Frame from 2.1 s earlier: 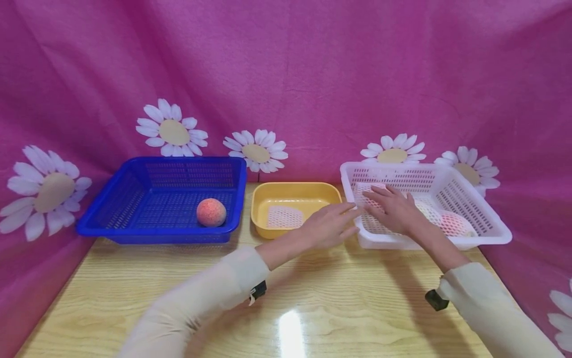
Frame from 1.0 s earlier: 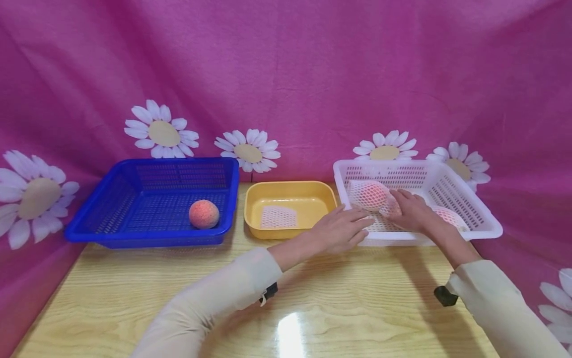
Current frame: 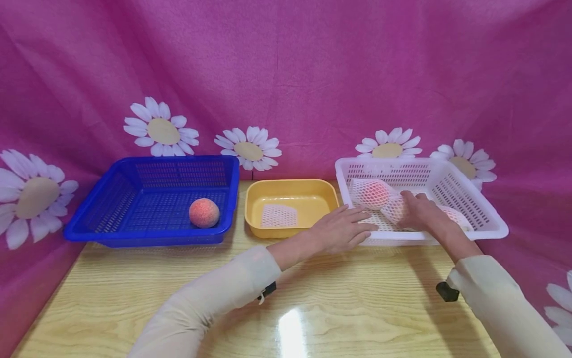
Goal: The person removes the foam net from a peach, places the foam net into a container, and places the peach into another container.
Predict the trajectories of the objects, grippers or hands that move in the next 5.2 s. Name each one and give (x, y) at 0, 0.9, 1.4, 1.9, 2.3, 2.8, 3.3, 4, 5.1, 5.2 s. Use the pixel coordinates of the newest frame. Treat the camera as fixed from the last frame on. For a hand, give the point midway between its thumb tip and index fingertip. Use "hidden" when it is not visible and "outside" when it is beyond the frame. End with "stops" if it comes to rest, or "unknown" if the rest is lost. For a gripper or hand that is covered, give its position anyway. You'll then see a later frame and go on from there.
pale yellow-pink peach: (400, 209) (403, 203) (407, 199) (412, 194) (413, 188) (412, 183) (408, 181) (393, 179) (356, 187) (352, 187)
white foam net: (397, 209) (399, 202) (404, 201) (410, 198) (413, 193) (412, 187) (409, 186) (393, 187) (340, 206) (334, 206)
right hand: (398, 209) (398, 202) (401, 200) (405, 196) (406, 190) (407, 185) (404, 181) (388, 181) (359, 185) (356, 186)

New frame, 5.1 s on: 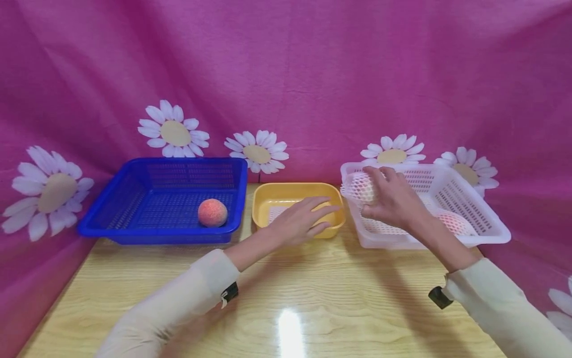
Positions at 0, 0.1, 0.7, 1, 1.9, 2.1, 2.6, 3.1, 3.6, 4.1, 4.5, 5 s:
pale yellow-pink peach: (363, 189) (359, 189) (339, 196) (332, 202) (321, 227) (319, 232) (314, 243) (310, 249) (309, 252) (307, 254) (309, 253) (312, 252)
white foam net: (360, 189) (357, 189) (336, 196) (330, 202) (319, 227) (317, 232) (311, 243) (309, 249) (307, 252) (306, 254) (308, 253) (312, 253)
left hand: (336, 215) (332, 215) (310, 212) (305, 213) (298, 226) (298, 227) (298, 234) (297, 237) (297, 247) stops
right hand: (364, 188) (362, 189) (343, 196) (335, 202) (325, 226) (322, 230) (317, 240) (314, 245) (312, 249) (310, 250) (311, 250) (318, 250)

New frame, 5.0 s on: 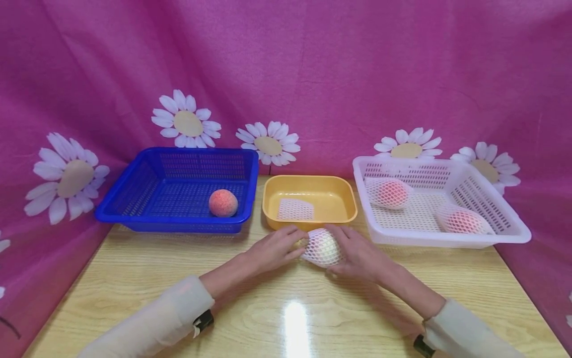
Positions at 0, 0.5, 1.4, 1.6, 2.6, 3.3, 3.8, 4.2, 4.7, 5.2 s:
pale yellow-pink peach: (322, 247) (321, 247) (325, 248) (325, 248) (325, 248) (322, 247) (318, 248) (320, 241) (322, 234) (324, 220)
white foam net: (322, 248) (321, 248) (326, 249) (326, 249) (326, 249) (321, 248) (317, 249) (319, 242) (321, 235) (322, 220)
left hand: (310, 241) (309, 240) (292, 237) (288, 238) (292, 239) (306, 242) (308, 241) (311, 232) (309, 224) (311, 213)
right hand: (328, 245) (327, 245) (336, 246) (339, 247) (337, 247) (327, 246) (320, 244) (324, 239) (326, 231) (328, 219)

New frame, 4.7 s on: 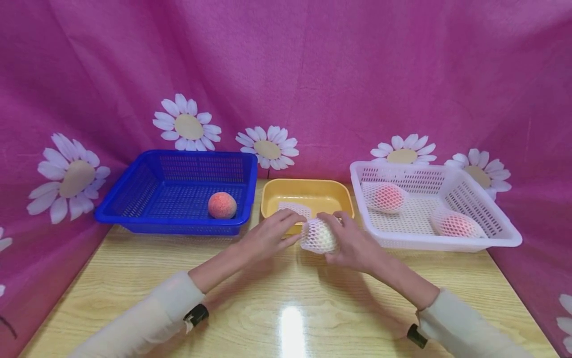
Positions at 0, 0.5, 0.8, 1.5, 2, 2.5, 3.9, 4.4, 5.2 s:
pale yellow-pink peach: (320, 236) (322, 222) (320, 217) (316, 215) (308, 214) (298, 211) (255, 196) (246, 191) (220, 185)
white foam net: (318, 237) (320, 222) (318, 217) (317, 216) (312, 215) (310, 212) (316, 199) (311, 209) (309, 209)
left hand: (307, 226) (309, 215) (311, 211) (314, 213) (309, 214) (300, 211) (259, 197) (251, 193) (228, 185)
right hand: (323, 233) (325, 221) (323, 216) (318, 213) (314, 212) (317, 209) (330, 197) (323, 212) (317, 211)

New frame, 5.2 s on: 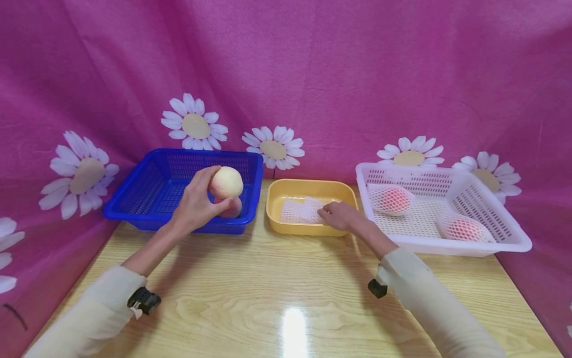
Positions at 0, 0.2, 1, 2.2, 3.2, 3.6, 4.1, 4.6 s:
pale yellow-pink peach: (226, 184) (219, 184) (208, 187) (201, 193) (201, 196) (199, 201) (200, 206) (202, 208)
left hand: (234, 185) (229, 185) (216, 187) (211, 193) (209, 196) (207, 200) (208, 207) (209, 206)
right hand: (321, 212) (322, 211) (285, 196) (250, 211) stops

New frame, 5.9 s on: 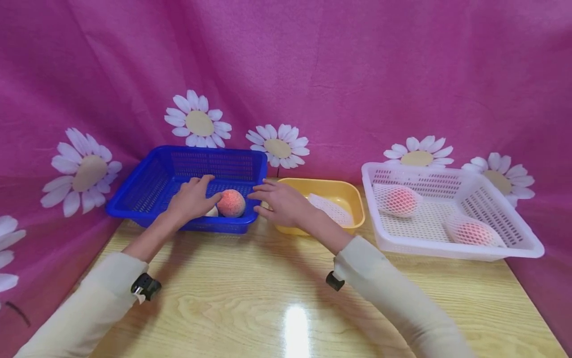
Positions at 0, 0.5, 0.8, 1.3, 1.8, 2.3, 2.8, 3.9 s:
left hand: (225, 185) (251, 185) (264, 190) (285, 195) (302, 197) (324, 204) (342, 211) (366, 216)
right hand: (257, 203) (270, 197) (282, 194) (304, 189) (323, 186) (344, 187) (364, 185) (384, 194)

